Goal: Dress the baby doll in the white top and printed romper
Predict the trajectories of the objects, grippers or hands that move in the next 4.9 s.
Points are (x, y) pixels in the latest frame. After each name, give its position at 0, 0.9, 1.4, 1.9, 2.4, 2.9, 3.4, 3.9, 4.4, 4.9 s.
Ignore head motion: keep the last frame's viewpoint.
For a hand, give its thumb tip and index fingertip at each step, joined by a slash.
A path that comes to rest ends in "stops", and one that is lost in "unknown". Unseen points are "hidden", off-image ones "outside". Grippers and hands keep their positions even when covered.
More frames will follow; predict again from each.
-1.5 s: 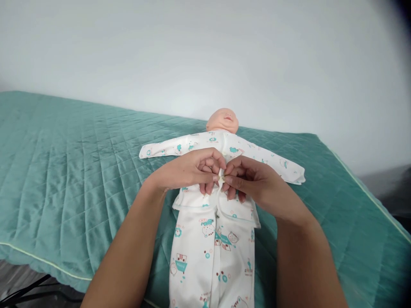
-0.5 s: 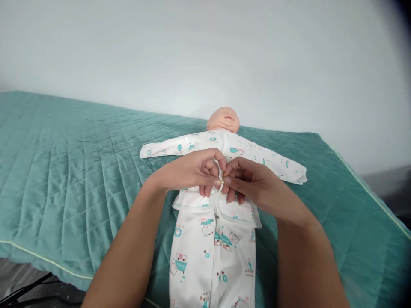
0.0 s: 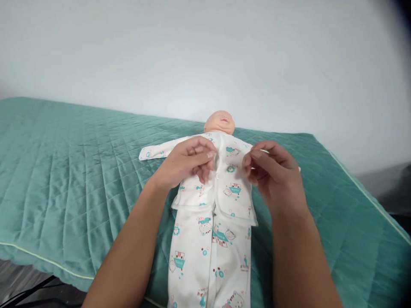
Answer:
left hand: (218, 156)/(216, 154) (168, 156)/(174, 141) (147, 161)/(151, 146) (146, 161)/(148, 147) (144, 158)/(147, 149) (143, 156)/(145, 146) (145, 158)/(147, 149) stops
right hand: (250, 153)/(252, 155) (258, 159)/(259, 150) (287, 183)/(298, 172) (279, 248)/(279, 224) (166, 224)/(165, 205) (166, 226)/(164, 223) (217, 212)/(204, 201) (216, 223)/(206, 220) outside/(189, 307) outside

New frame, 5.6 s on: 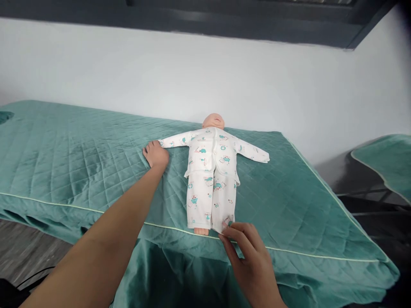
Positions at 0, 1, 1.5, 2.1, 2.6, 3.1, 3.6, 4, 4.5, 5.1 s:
baby doll in printed romper: (213, 172) (214, 171) (215, 161) stops
left hand: (159, 147)/(159, 142) (193, 144)/(195, 156) (204, 139)/(204, 143) (194, 147)/(196, 147) (188, 168)/(192, 159) (190, 166)/(191, 161) (190, 165)/(189, 164) (190, 166)/(190, 167) (193, 167)/(195, 160) (189, 167)/(189, 166)
right hand: (225, 236)/(223, 235) (236, 152)/(233, 154) (238, 151)/(235, 143) (236, 152)/(235, 145) (237, 154)/(238, 151) (236, 175)/(238, 167) (236, 173)/(236, 170) (233, 174)/(235, 169) (230, 174)/(232, 167) (236, 176)/(235, 172)

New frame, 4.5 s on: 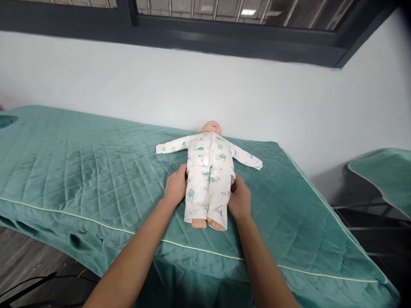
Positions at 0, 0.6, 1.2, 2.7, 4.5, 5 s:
left hand: (187, 175)/(190, 168) (183, 174)/(184, 174) (195, 178)/(201, 174) (188, 168)/(191, 168) unknown
right hand: (224, 183)/(226, 176) (229, 186)/(229, 181) (222, 188)/(217, 177) (217, 200)/(212, 191) (213, 255)/(215, 227) (189, 291)/(189, 252)

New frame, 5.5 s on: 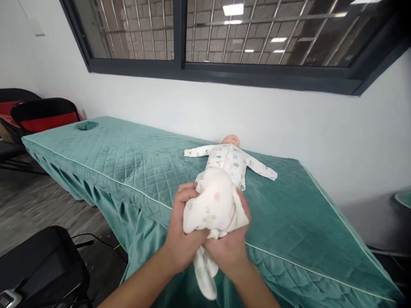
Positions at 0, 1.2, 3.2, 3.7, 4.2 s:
crumpled cream garment: (213, 214) (290, 209) (309, 219) stops
left hand: (211, 220)/(200, 199) (206, 217)/(208, 209) unknown
right hand: (195, 222)/(227, 188) (256, 203)/(256, 194) unknown

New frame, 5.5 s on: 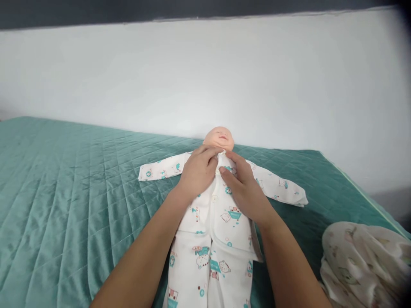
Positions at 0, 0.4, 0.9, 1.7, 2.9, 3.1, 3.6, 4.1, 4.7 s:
left hand: (214, 156)/(226, 151) (214, 157)/(228, 155) (214, 159)/(227, 161) (212, 158)/(223, 160) (213, 158)/(218, 158) (214, 160)/(217, 164) (213, 174)/(220, 168) (215, 174)/(220, 170) (213, 177)/(219, 173)
right hand: (223, 167)/(224, 152) (222, 167)/(224, 153) (223, 168)/(223, 151) (222, 169)/(222, 157) (223, 167)/(225, 153) (225, 167)/(226, 154) (227, 178)/(221, 175) (227, 183)/(219, 179) (226, 183)/(219, 179)

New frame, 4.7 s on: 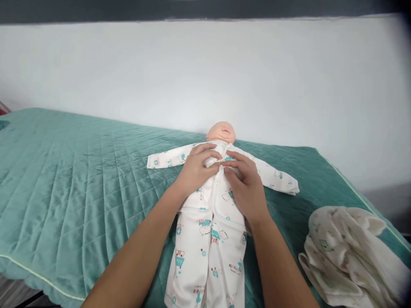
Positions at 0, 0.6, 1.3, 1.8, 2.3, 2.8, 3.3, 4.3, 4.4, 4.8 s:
left hand: (216, 164)/(222, 160) (219, 166)/(227, 167) (218, 182)/(216, 183) (218, 181)/(214, 184) (218, 177)/(214, 181) (219, 178)/(215, 182) (217, 185)/(217, 179) (172, 150)/(173, 150) (172, 150)/(173, 146) (195, 149)/(197, 145)
right hand: (228, 168)/(222, 165) (232, 167)/(231, 162) (229, 168)/(223, 180) (222, 174)/(218, 181) (217, 182)/(219, 186) (221, 182)/(221, 187) (215, 181)/(220, 184) (264, 173)/(267, 168) (266, 172)/(271, 164) (248, 168)/(244, 156)

